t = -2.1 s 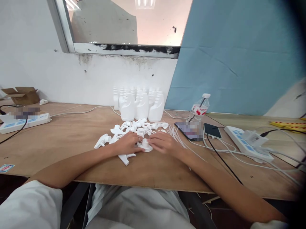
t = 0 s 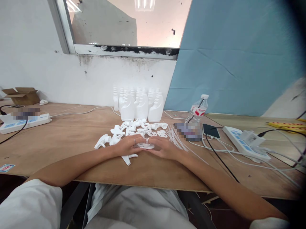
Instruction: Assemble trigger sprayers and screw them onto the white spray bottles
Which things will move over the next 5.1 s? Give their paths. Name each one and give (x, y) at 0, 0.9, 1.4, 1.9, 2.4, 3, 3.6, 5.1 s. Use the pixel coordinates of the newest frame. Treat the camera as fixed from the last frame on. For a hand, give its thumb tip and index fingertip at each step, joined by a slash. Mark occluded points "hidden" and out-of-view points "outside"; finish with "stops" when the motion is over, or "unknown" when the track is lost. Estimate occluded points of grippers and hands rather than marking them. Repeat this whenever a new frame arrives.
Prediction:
thin translucent dip tube: hidden hidden hidden hidden hidden (176, 109) (172, 125) (170, 119)
left hand: (143, 149)/(146, 144) (144, 147)/(146, 134) (147, 144)/(145, 135) (146, 148)/(145, 140) (146, 148)/(146, 140) (147, 149)/(148, 140) (147, 151)/(149, 143) (148, 152)/(149, 144)
right hand: (148, 150)/(146, 144) (148, 146)/(144, 139) (167, 124)/(162, 117) (177, 131)/(169, 132) (174, 131)/(172, 133) (167, 122)/(169, 122) (154, 136)/(152, 137) (149, 138)/(153, 142)

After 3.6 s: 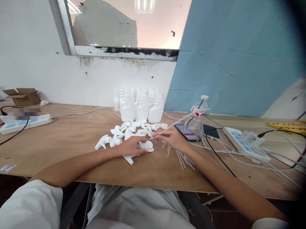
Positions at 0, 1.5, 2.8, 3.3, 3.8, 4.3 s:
white trigger sprayer head: (147, 146) (147, 147) (190, 68) (212, 58) (173, 80) (158, 96)
white plastic spray bottle: (128, 110) (128, 110) (127, 109) (126, 106) (136, 110) (152, 131)
thin translucent dip tube: (172, 125) (170, 120) (161, 94) (166, 81) (155, 90) hidden
left hand: (147, 152)/(149, 143) (148, 152)/(149, 145) (129, 99)/(124, 92) (127, 100)/(129, 93) (144, 107)/(147, 98) (158, 127)/(150, 115)
right hand: (155, 136)/(152, 138) (149, 139)/(153, 143) (185, 74)/(184, 74) (204, 67)/(199, 59) (168, 90)/(167, 86) (158, 105)/(156, 100)

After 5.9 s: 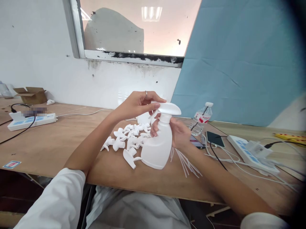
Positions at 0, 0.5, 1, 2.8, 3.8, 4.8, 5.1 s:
white trigger sprayer head: (168, 110) (171, 111) (171, 112) (183, 112) (86, 86) (55, 87) (55, 87)
white plastic spray bottle: (157, 145) (161, 146) (161, 147) (171, 149) (81, 104) (65, 111) (65, 111)
left hand: (163, 106)/(167, 105) (164, 106)/(166, 106) (164, 107)/(165, 107) (154, 142)/(156, 132) (81, 110)/(74, 105) (91, 109)/(87, 105) (131, 135)/(134, 131)
right hand: (172, 118)/(158, 119) (169, 119)/(160, 121) (168, 120)/(159, 120) (164, 127)/(158, 125) (160, 133)/(158, 124) (162, 137)/(159, 139) (167, 139)/(163, 141)

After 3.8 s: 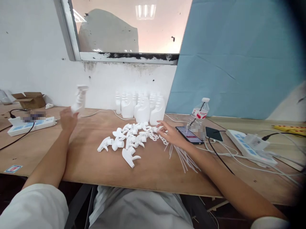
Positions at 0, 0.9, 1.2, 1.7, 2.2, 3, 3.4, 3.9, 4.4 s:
white trigger sprayer head: (82, 89) (50, 92) stops
white plastic spray bottle: (78, 107) (62, 115) stops
white trigger sprayer head: hidden (132, 141) (132, 141) (132, 140) (146, 151) (147, 155) stops
small white gasket ring: hidden hidden hidden (161, 136) (160, 135) (147, 146) (147, 146) (147, 147) hidden
left hand: (79, 113)/(72, 108) (89, 111)/(85, 107) (130, 135)/(132, 130) (132, 141)/(135, 136) (144, 150)/(146, 143) (145, 154)/(148, 147) (146, 154)/(147, 147) (146, 153)/(147, 147) (145, 154)/(145, 150)
right hand: (158, 132)/(156, 122) (160, 135)/(158, 137) (165, 137)/(161, 139) (163, 138)/(159, 136) (161, 136)/(161, 135) (149, 149)/(147, 146) (149, 150)/(147, 146) (149, 151)/(146, 146) (149, 155)/(148, 150)

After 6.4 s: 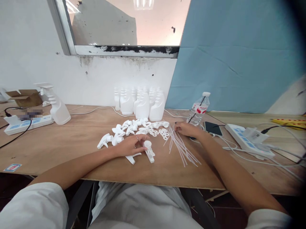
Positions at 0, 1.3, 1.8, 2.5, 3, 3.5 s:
right hand: (180, 130)/(176, 132) (152, 135)/(152, 136) (155, 133)/(154, 134) (150, 138)/(150, 141) stops

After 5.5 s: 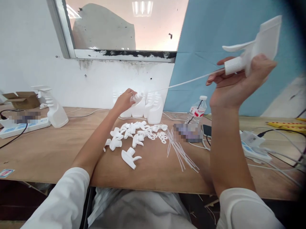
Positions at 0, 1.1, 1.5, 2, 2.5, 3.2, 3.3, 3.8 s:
white trigger sprayer head: hidden (157, 93) (158, 98) (159, 99) (156, 102) stops
white plastic spray bottle: (136, 107) (147, 129) (150, 134) (152, 136) (151, 138) stops
left hand: (134, 103)/(137, 96) (152, 123)/(152, 112) (154, 129)/(156, 117) (156, 131)/(158, 117) (146, 130)/(150, 119) (153, 100)/(152, 100) stops

